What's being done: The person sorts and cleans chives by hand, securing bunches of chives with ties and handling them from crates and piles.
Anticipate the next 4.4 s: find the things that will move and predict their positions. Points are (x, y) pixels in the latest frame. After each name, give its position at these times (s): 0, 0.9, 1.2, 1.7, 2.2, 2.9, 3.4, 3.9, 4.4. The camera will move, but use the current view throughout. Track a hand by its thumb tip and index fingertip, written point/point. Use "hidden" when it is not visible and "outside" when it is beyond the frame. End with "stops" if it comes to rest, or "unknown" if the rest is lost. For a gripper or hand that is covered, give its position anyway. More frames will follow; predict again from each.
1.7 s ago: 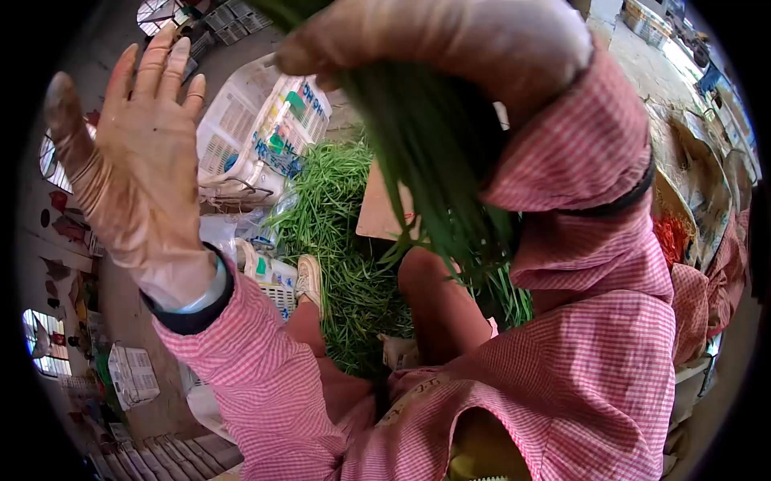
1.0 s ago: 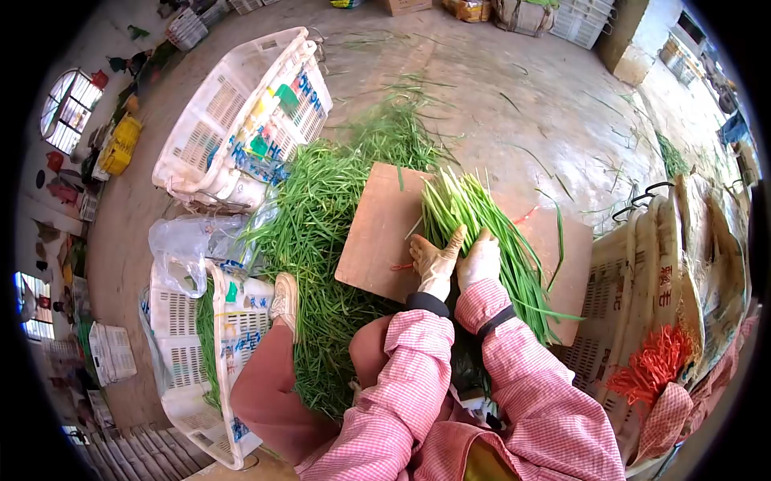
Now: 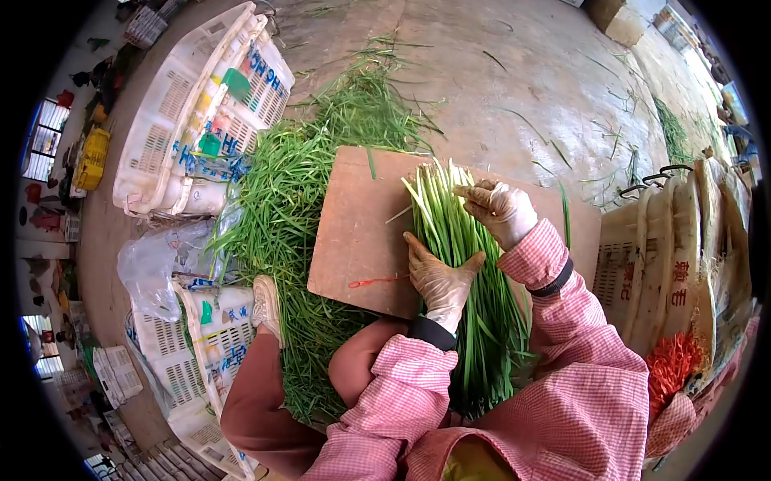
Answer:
thick bunch of green chives: (467, 271) (471, 273) (466, 271) (463, 275) (463, 275) (468, 287) stops
red plastic tie: (376, 281) (376, 281) (371, 283) (384, 245) (388, 232) (408, 237) (411, 245) (411, 245) (459, 267)
left hand: (482, 256)/(404, 235) (477, 256)/(401, 236) (428, 249)/(388, 261) (405, 251)/(390, 244) (394, 243)/(391, 242) (417, 239)/(417, 229) (420, 241)/(424, 235) (414, 248)/(413, 238) (457, 250)/(395, 217)
right hand: (470, 207)/(460, 191) (563, 202)/(574, 190) (504, 201)/(503, 206) (521, 223)/(515, 223) (513, 227)/(506, 229) (424, 251)/(422, 251) (428, 248)/(428, 247) (424, 255)/(421, 244) (478, 263)/(476, 250)

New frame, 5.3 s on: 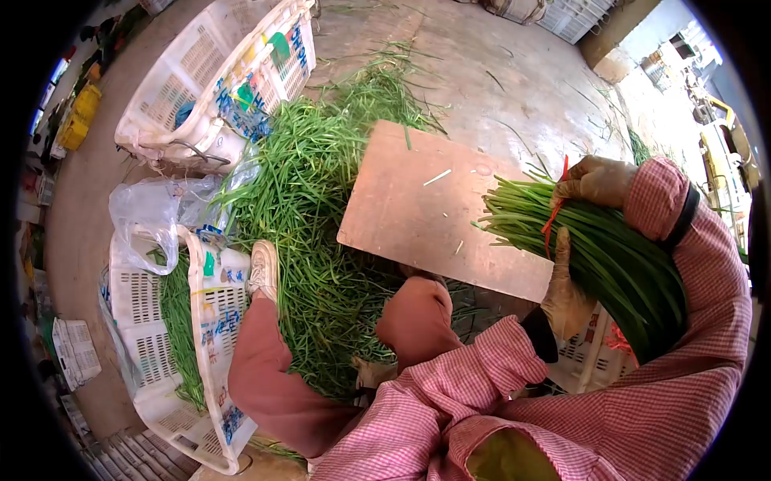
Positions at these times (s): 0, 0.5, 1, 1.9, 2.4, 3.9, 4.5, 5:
thick bunch of green chives: (596, 247) (570, 241) (455, 191) (440, 187) (466, 194) (494, 203) (527, 474) outside
red plastic tie: (553, 216) (503, 221) (421, 188) (413, 187) (425, 206) (438, 185) (454, 468) outside
left hand: (559, 234)/(596, 234) (567, 240)/(587, 243) (511, 230)/(506, 220) (286, 278)/(282, 279) (421, 242)/(404, 170) (407, 215)/(421, 220) outside/(470, 437) outside
right hand: (555, 193)/(564, 200) (496, 207)/(507, 200) (411, 168)/(412, 173) (412, 167)/(406, 170) (440, 222)/(429, 229) (444, 190)/(429, 214) (708, 372)/(691, 137) outside

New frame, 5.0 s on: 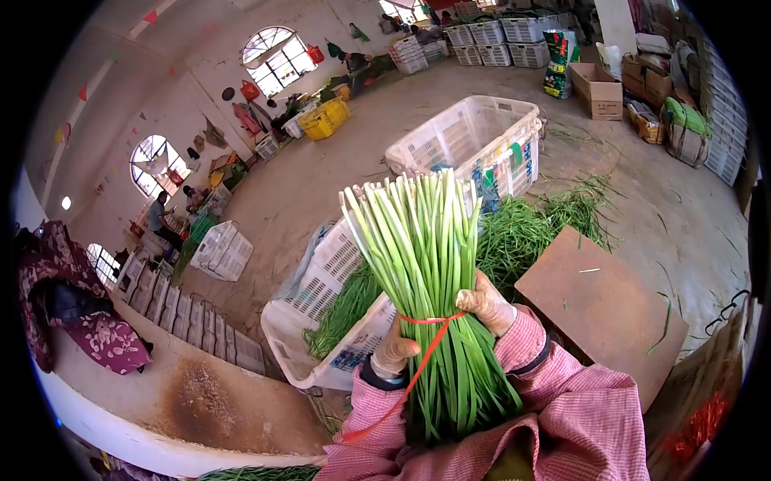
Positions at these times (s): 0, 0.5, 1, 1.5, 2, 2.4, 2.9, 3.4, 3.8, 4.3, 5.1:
thick bunch of green chives: (436, 315) (432, 328) (391, 331) (258, 287) (245, 333) (264, 356) (223, 349) (377, 394) (383, 397) (395, 396) (385, 380)
red plastic tie: (446, 320) (446, 332) (404, 335) (167, 242) (167, 320) (189, 327) (163, 332) (434, 393) (451, 365) (432, 364) (395, 357)
left hand: (416, 349)/(429, 287) (418, 353)/(445, 317) (377, 356)/(390, 307) (181, 236)/(186, 229) (172, 327)/(178, 320) (195, 342)/(198, 328) (174, 353)/(175, 337) (428, 389)/(419, 363) (407, 399)/(393, 376) (290, 444)/(247, 420) (385, 368)/(397, 349)
right hand: (457, 296)/(436, 258) (441, 273)/(454, 270) (515, 50)/(499, 26) (326, 299)/(314, 285) (421, 279)/(420, 285) (318, 350)/(326, 330) (402, 314)/(386, 266) (437, 417)/(423, 391) (459, 379)/(452, 372) (445, 379)/(441, 373) (386, 403)/(382, 400)

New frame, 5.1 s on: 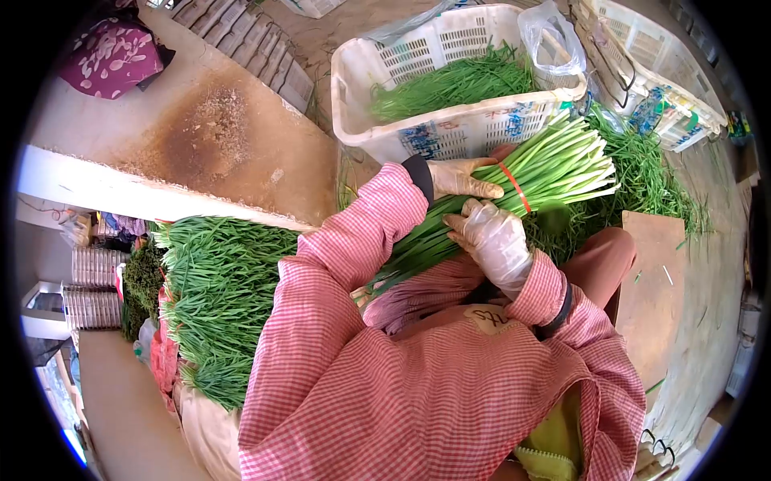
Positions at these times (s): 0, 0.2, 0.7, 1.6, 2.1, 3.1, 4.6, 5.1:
thick bunch of green chives: (482, 202) (478, 200) (478, 191) (484, 188) (469, 186) (207, 256) hidden hidden
red plastic tie: (514, 184) (511, 184) (509, 190) (510, 198) (502, 194) (204, 225) hidden hidden
white plastic crate with chives: (452, 87) (452, 87) (452, 87) (452, 87) (452, 87) (452, 87) (452, 87) (501, 106)
left hand: (503, 192)/(513, 173) (501, 192)/(509, 174) (486, 216)/(486, 150) (496, 214)/(481, 155) (486, 214)/(472, 152) (249, 326)/(211, 268) unknown
right hand: (462, 233)/(460, 225) (462, 232)/(460, 222) (665, 273)/(655, 217) (630, 124)/(643, 119) (640, 129)/(667, 114) (268, 306)/(254, 179) unknown

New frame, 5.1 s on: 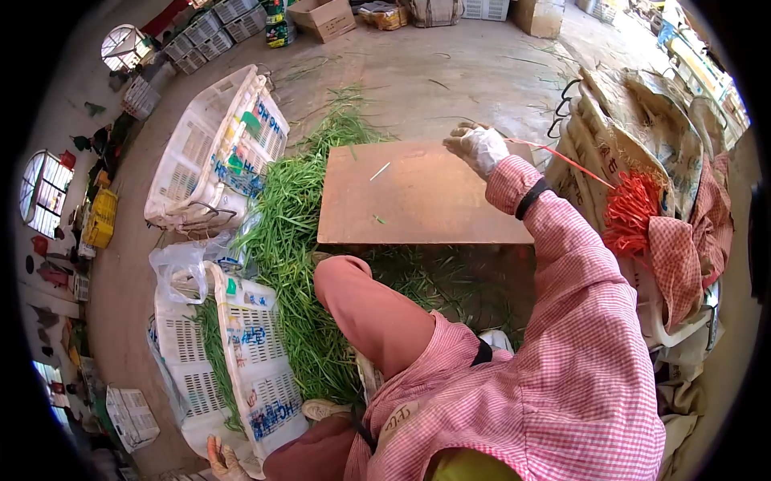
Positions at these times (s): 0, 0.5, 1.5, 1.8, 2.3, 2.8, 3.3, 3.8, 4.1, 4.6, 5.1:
red plastic tie: (560, 156) (418, 165) hidden hidden hidden hidden hidden hidden hidden hidden (372, 217)
white plastic crate with chives: (229, 367) (228, 357) (237, 370) (239, 388) (240, 393) (245, 392) (242, 388) (230, 370) (224, 368) stops
small bunch of green chives: hidden hidden hidden hidden (259, 393) (262, 409) (243, 416) (92, 357) (124, 423) outside (209, 459)
left hand: (228, 449)/(213, 440) (235, 453)/(226, 449) (251, 463)/(241, 469) (246, 465)/(236, 470) (244, 467)/(235, 474) (248, 468)/(237, 472) (246, 467)/(234, 472) (242, 464)/(236, 475) (169, 468)/(135, 459) outside (273, 473)/(250, 460)
right hand: (451, 150)/(448, 145) (349, 225)/(357, 194) (218, 356)/(222, 348) (250, 408)/(234, 411) (286, 424)/(286, 417) (278, 427)/(283, 428) (252, 427)/(252, 425) (77, 356)/(69, 345) (115, 427)/(106, 416) outside (200, 472)/(198, 452)

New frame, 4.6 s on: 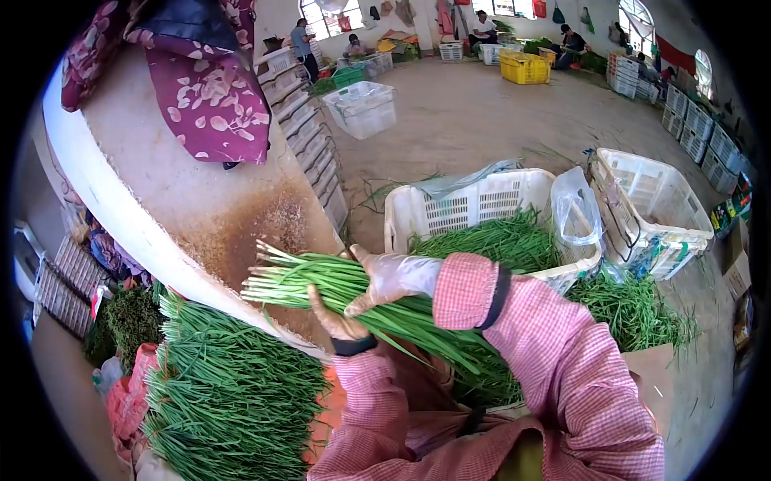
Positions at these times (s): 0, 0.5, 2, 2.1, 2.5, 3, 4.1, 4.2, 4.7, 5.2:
small bunch of green chives: (367, 298) (493, 279) (444, 358) (449, 356) (445, 369) (426, 372) (426, 368) (443, 366) (440, 367) (427, 364)
left hand: (315, 287)/(334, 260) (488, 357)/(488, 325) (373, 380)/(395, 350) (370, 380)/(395, 349) (354, 382)/(383, 353) (349, 378)/(381, 356) (354, 388)/(374, 361) (355, 388)/(377, 359) (371, 399)/(381, 379) (374, 411)/(381, 393)
right hand: (353, 316)/(360, 245) (490, 273)/(494, 264) (554, 347)/(554, 320) (501, 359)/(499, 338) (520, 337)/(518, 342) (557, 363)/(564, 347) (552, 351)/(549, 353) (512, 377)/(514, 367) (505, 338)/(503, 327) (525, 330)/(523, 340)

